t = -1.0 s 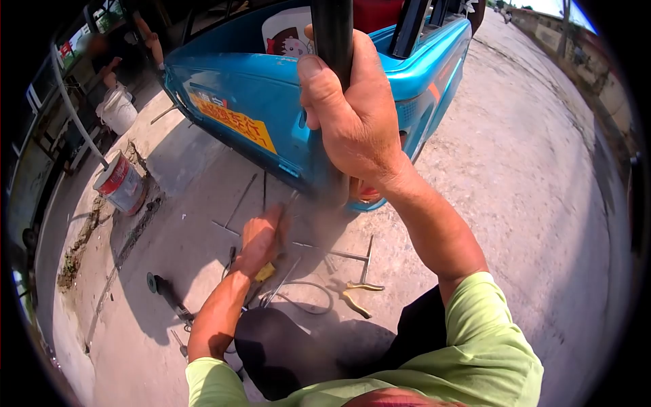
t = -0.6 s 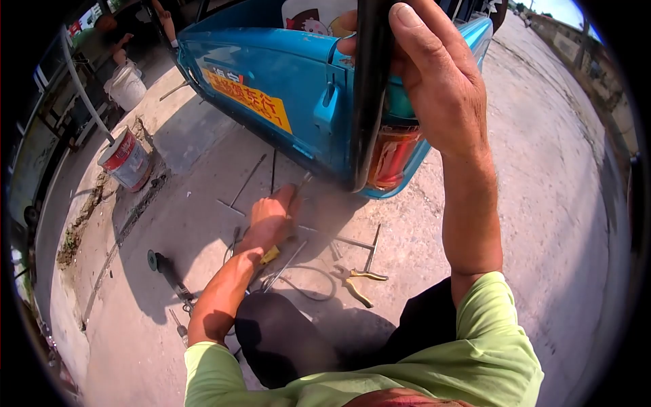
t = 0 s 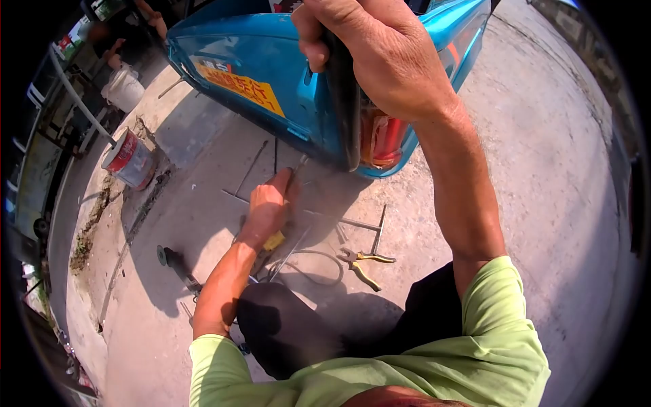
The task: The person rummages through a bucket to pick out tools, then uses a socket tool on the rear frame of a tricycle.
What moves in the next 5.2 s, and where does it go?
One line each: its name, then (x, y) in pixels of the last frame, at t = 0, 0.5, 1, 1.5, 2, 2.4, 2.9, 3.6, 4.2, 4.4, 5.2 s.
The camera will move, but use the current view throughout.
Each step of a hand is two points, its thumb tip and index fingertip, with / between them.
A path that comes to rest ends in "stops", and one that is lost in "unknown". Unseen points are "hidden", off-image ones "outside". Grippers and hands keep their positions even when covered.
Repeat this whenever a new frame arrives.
metal multi-way socket wrench: (292, 178) (288, 180) (275, 181) (283, 188) (275, 189) (274, 180) (282, 181) (279, 182) (280, 187) (277, 187) (284, 182)
left hand: (295, 185)/(291, 182) (290, 188)/(284, 185) (281, 172)/(296, 183) (297, 176)/(296, 182) (284, 177)/(291, 187) (280, 169)/(297, 180) (291, 181)/(282, 179) (281, 170)/(298, 181) (289, 184)/(287, 186) (282, 178)/(293, 190) (290, 183)/(284, 182)
right hand: outside outside outside outside/(308, 1) (372, 3)/(308, 5) (381, 3)/(319, 1) (382, 9)/(319, 4) (378, 11)/(323, 6) (372, 18)/(316, 10) (365, 15)/(311, 9) outside

